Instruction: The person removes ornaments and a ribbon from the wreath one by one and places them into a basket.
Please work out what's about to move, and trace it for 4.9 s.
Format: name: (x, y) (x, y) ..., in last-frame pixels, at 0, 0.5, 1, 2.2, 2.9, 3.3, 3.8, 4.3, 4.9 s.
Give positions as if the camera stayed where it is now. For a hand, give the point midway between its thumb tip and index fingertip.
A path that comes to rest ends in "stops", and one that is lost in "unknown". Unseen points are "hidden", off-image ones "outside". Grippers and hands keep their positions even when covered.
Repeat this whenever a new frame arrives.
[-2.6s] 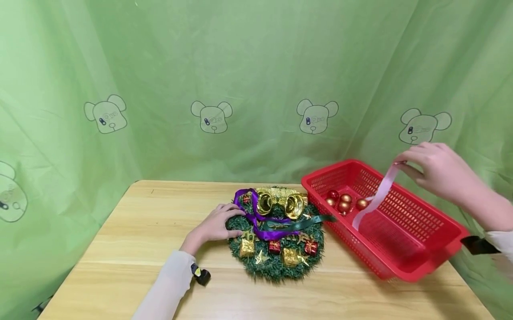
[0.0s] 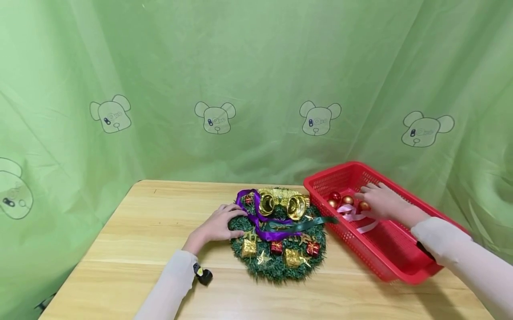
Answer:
dark green ribbon: (302, 225) (302, 225) (302, 225) (302, 225) (277, 225) (277, 225) (274, 222) (275, 213) (272, 205)
right hand: (368, 207) (365, 200) (346, 192) (300, 222) (300, 228) (302, 230) (300, 225) (295, 213) (288, 204)

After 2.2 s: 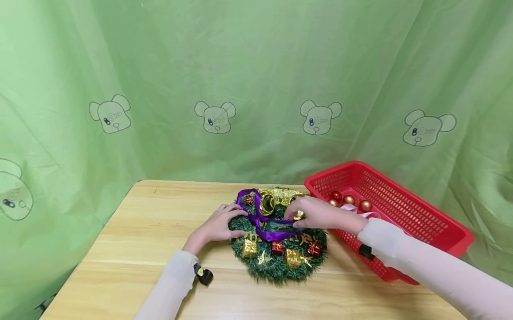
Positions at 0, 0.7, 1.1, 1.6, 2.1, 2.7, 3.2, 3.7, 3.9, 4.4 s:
dark green ribbon: (282, 227) (278, 226) (278, 225) (275, 223) (275, 215) (273, 207) (262, 216) (248, 209) (252, 201) (286, 183)
right hand: (301, 222) (301, 228) (303, 230) (301, 225) (296, 213) (288, 204) (275, 211) (272, 199) (280, 193) (308, 179)

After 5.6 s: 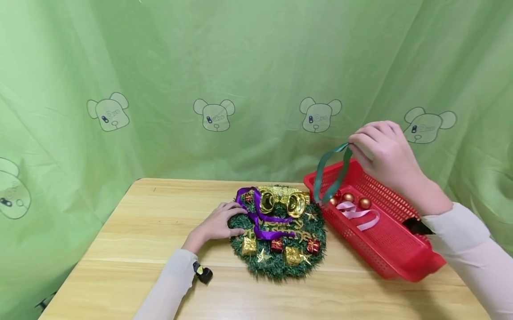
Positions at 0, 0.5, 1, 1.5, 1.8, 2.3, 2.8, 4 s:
dark green ribbon: (337, 156) (366, 152) (389, 149) (377, 171) (375, 181) (364, 191) (364, 197) (376, 210)
right hand: (361, 145) (391, 136) (417, 136) (400, 160) (397, 175) (385, 185) (387, 191) (396, 207)

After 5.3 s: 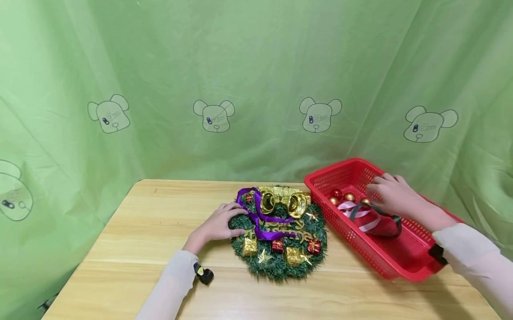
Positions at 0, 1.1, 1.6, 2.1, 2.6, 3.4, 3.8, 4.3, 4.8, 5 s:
purple ribbon: (258, 218) (258, 218) (258, 218) (255, 221) (254, 218) (257, 215) (265, 213) (278, 209) (296, 215) (305, 216)
right hand: (379, 199) (296, 211) (276, 220) (267, 220) (266, 220) (274, 216) (286, 206) (311, 189) (338, 225) (347, 230)

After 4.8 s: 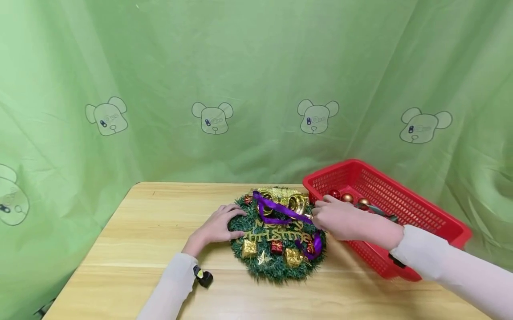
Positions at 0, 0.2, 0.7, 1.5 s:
purple ribbon: (295, 216) (304, 217) (311, 197) (303, 164)
right hand: (337, 225) (346, 230) (366, 186) (341, 127)

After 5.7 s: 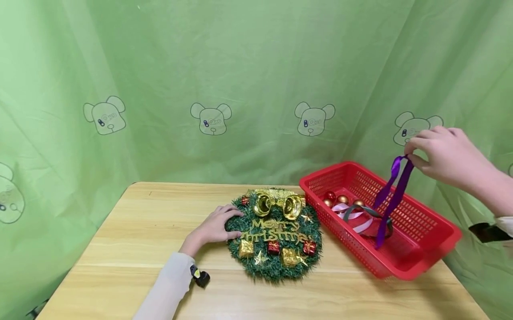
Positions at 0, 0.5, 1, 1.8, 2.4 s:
purple ribbon: (394, 193) (375, 203) (365, 213) (359, 222) (358, 226)
right hand: (420, 159) (401, 174) (390, 186) (377, 205) (363, 207)

